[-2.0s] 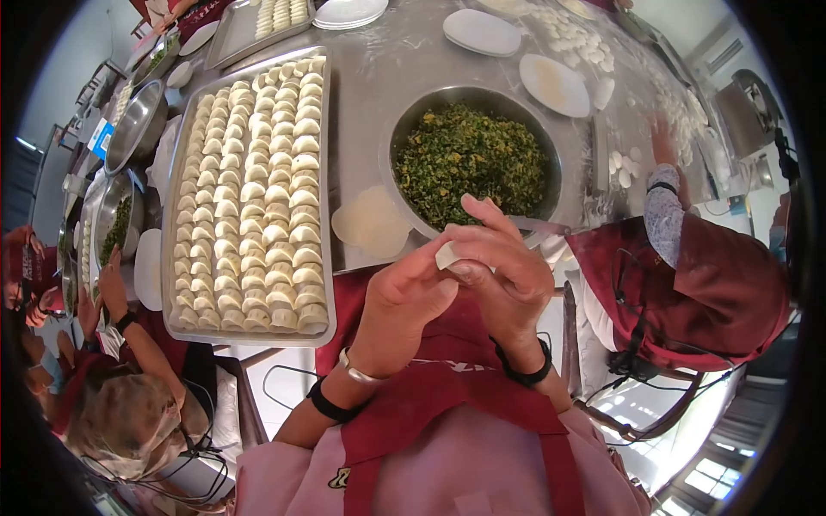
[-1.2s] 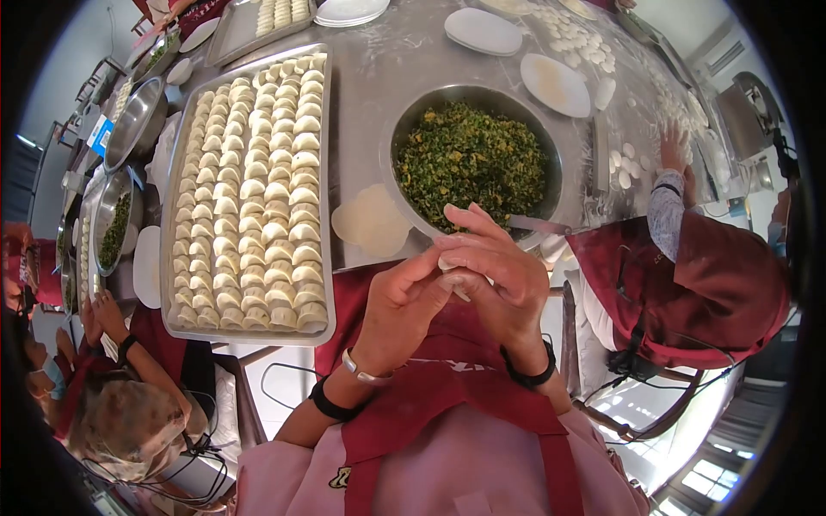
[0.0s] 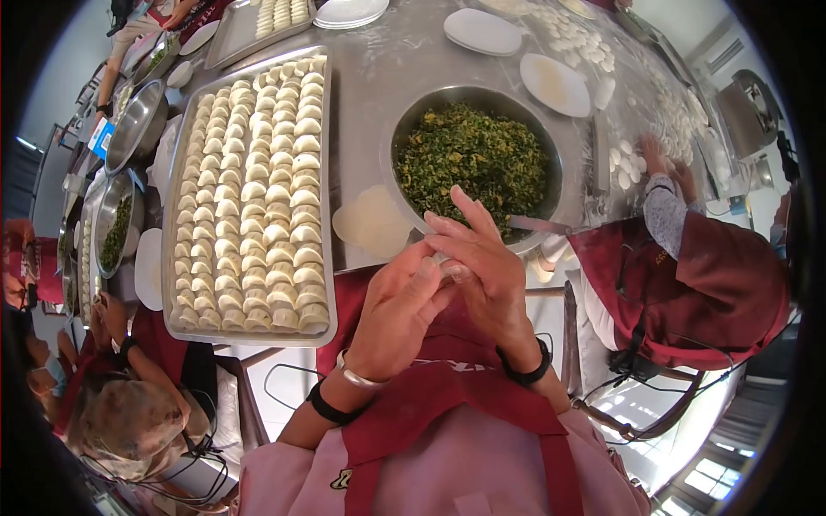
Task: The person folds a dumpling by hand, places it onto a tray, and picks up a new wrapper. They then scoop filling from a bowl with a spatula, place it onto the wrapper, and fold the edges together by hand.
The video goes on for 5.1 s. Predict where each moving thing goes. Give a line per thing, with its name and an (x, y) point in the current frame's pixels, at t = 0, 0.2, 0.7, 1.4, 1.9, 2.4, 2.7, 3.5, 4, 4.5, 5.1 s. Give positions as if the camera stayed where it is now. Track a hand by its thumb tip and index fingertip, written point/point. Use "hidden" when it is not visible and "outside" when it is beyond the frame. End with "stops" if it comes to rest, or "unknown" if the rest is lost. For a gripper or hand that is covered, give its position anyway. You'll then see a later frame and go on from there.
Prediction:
white dumpling: (444, 267) (445, 262) (369, 187) (363, 145) stops
round dumpling wrapper: hidden hidden hidden hidden hidden hidden hidden hidden (387, 253) (419, 236) (407, 231)
flat metal spatula: (539, 224) (539, 224) (539, 224) (539, 224) (539, 224) (539, 224) (539, 224) (546, 223) (545, 221) (522, 197) (503, 189)
left hand: (428, 254)/(454, 230) (418, 249)/(453, 233) (371, 194)/(372, 165) (363, 150)/(362, 137) (362, 156)/(370, 142) (381, 200)/(380, 189) (378, 195)/(376, 187) (382, 207)/(386, 202) (372, 249)/(371, 246) (408, 237)/(420, 214) (391, 227)/(405, 207)
right hand: (435, 274)/(433, 228) (437, 271)/(437, 224) (503, 269)/(484, 248) (532, 230)/(516, 237) (542, 232)/(524, 245) (561, 247)/(537, 257) (567, 257)/(545, 268) (575, 234)/(581, 221) (550, 209)/(549, 208) (533, 183)/(529, 183) (532, 177)/(523, 179)

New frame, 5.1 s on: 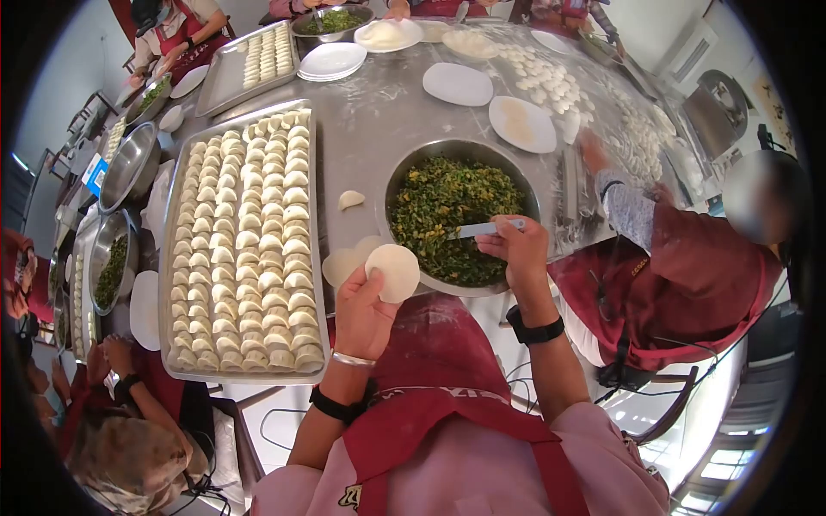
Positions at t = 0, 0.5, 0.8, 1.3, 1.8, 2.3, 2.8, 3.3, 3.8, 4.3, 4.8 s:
round dumpling wrapper: (392, 273) (393, 255) (427, 234) (420, 244) (424, 255) (429, 266) (432, 267) (442, 254) (425, 254) (447, 263) (447, 264)
flat metal spatula: (478, 230) (473, 227) (472, 233) (484, 244) (477, 256) (475, 256) (478, 262) (477, 257) (519, 257) (514, 281) hidden
left hand: (378, 271)/(389, 252) (379, 253)/(388, 233) (398, 215)/(423, 207) (387, 227)/(420, 219) unknown
right hand: (501, 217)/(494, 219) (505, 215)/(495, 218) (491, 242)/(491, 235) (519, 246)/(510, 240) (511, 241)/(500, 242) (512, 241)/(500, 242) (512, 248)/(501, 248) (513, 253)/(498, 249) (555, 255)/(546, 252) (497, 298)/(506, 260) (471, 269)/(478, 255)

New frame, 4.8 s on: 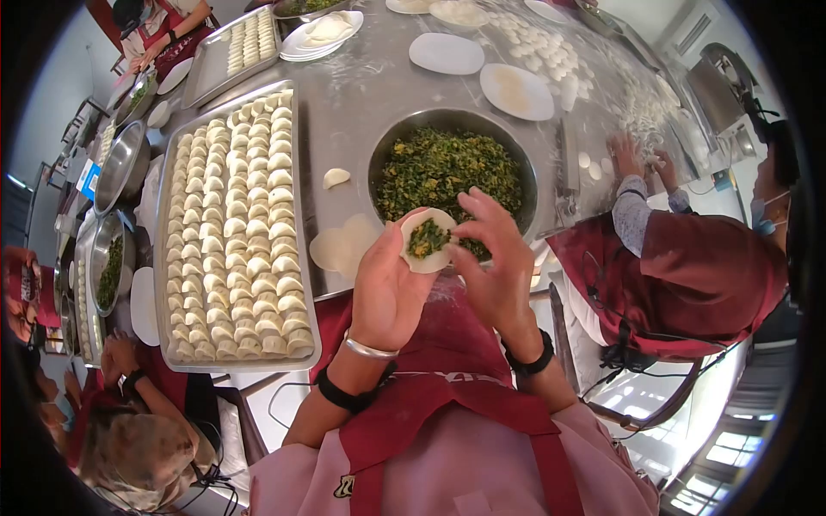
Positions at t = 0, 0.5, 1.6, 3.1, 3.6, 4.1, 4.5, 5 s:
round dumpling wrapper: (429, 240) (428, 239) (407, 244) (417, 234) (424, 242) (429, 247) (430, 251) (433, 258)
left hand: (390, 222)/(426, 209) (387, 221)/(423, 210) (374, 226)/(404, 214) (410, 246)/(406, 212) (424, 255)/(419, 221) (428, 259)/(425, 225) (425, 260)/(426, 230) (428, 266)/(429, 235)
right hand: (456, 245)/(463, 229) (473, 236)/(474, 218) (476, 214)/(469, 204) (442, 247)/(450, 212) (444, 246)/(447, 229) (442, 254)/(445, 218) (441, 257)/(441, 235) (444, 266)/(445, 235)

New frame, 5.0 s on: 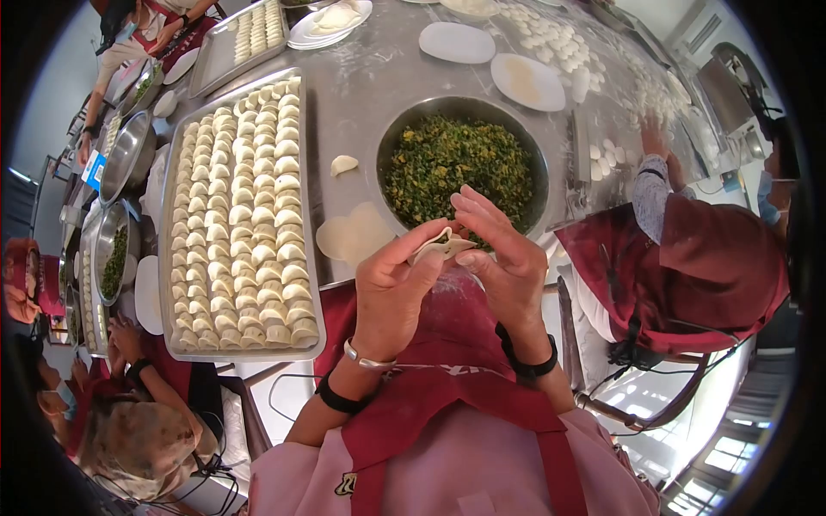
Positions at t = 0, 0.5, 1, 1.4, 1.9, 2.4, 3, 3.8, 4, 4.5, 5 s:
round dumpling wrapper: (443, 246) (449, 255) (455, 249) (444, 244) (442, 247) (443, 256) (445, 260) (447, 294) (443, 272) (427, 268) (410, 274)
left hand: (437, 255)/(439, 223) (442, 262)/(451, 225) (452, 259)/(451, 217) (446, 256)/(441, 215) (440, 261)/(442, 220) (448, 274)/(443, 222) (441, 269)/(428, 215) (445, 288)/(442, 232) (444, 290)/(444, 244) (437, 279)/(426, 234) (392, 277)/(411, 236)
right hand: (454, 254)/(456, 223) (454, 262)/(455, 249) (464, 252)/(468, 227) (454, 253)/(459, 233) (444, 255)/(446, 229) (441, 266)/(440, 242) (436, 263)/(436, 244) (433, 291)/(435, 274) (426, 279)/(426, 259) (420, 279)/(414, 234) (400, 286)/(397, 229)

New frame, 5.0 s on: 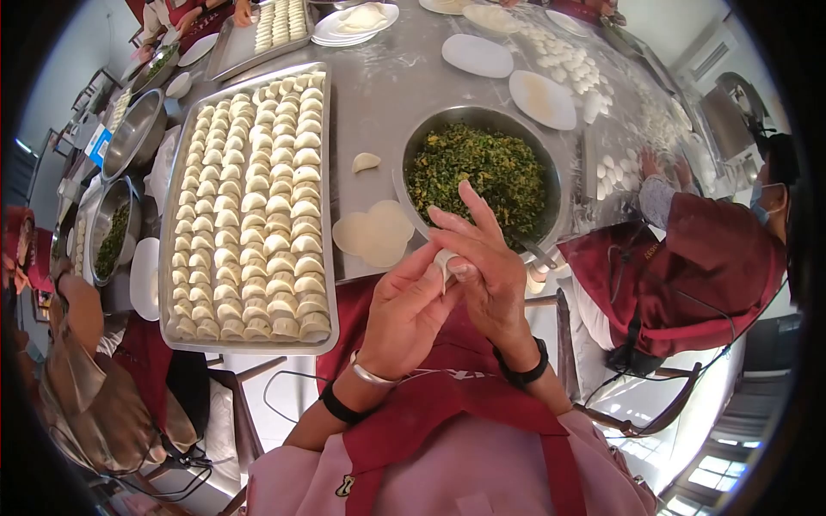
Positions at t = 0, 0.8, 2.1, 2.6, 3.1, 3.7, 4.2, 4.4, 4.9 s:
round dumpling wrapper: (447, 267) (445, 271) (457, 274) (458, 289) (459, 302) (446, 288) (419, 277) (376, 246) (377, 179)
left hand: (429, 269)/(445, 232) (433, 280)/(447, 231) (425, 265)/(467, 247) (425, 270)/(465, 256) (429, 273)/(474, 275) (420, 264)/(460, 253) (402, 267)/(429, 250) (383, 249)/(380, 228) (375, 179)/(376, 165)
right hand: (440, 277)/(437, 223) (456, 267)/(462, 244) (462, 279)/(463, 264) (456, 282)/(456, 270) (449, 293)/(450, 284) (441, 293)/(439, 254) (419, 287)/(421, 243) (443, 298)/(441, 269) (484, 302)/(484, 286)

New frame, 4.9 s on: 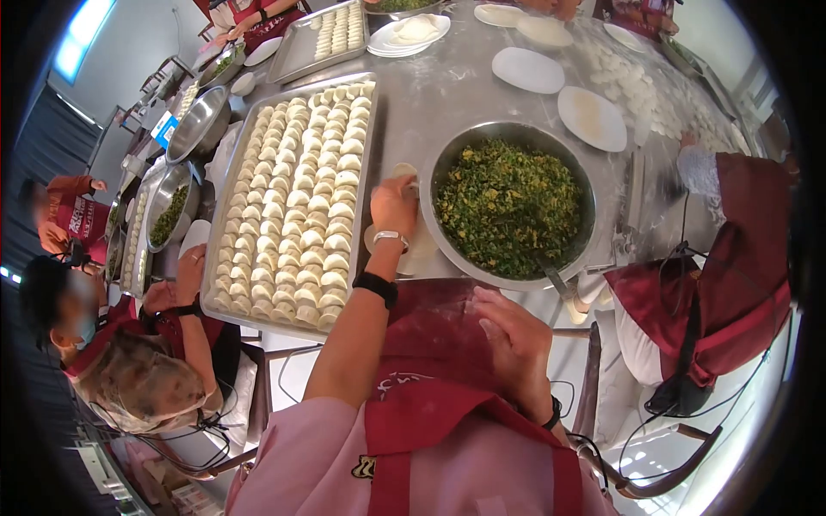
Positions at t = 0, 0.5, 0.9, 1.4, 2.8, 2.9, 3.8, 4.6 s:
round dumpling wrapper: hidden hidden hidden (403, 249) (414, 237) (409, 233) (439, 214) (422, 224)
flat metal spatula: (559, 284) (559, 284) (559, 284) (552, 281) (509, 217) (509, 214) (482, 238) (518, 216)
left hand: (410, 189)/(412, 175) (413, 225)/(408, 211) (411, 225)/(412, 219) (396, 255)/(393, 246) (395, 232)/(414, 217) (389, 228)/(409, 211) (412, 193)/(438, 190) (394, 206)/(419, 198)
right hand: (482, 321)/(482, 306) (486, 319)/(483, 302) (494, 325)/(492, 309) (546, 297)/(552, 274) (534, 208)/(525, 210) (535, 208)/(526, 209) (501, 257)/(499, 242) (551, 209)/(543, 211)

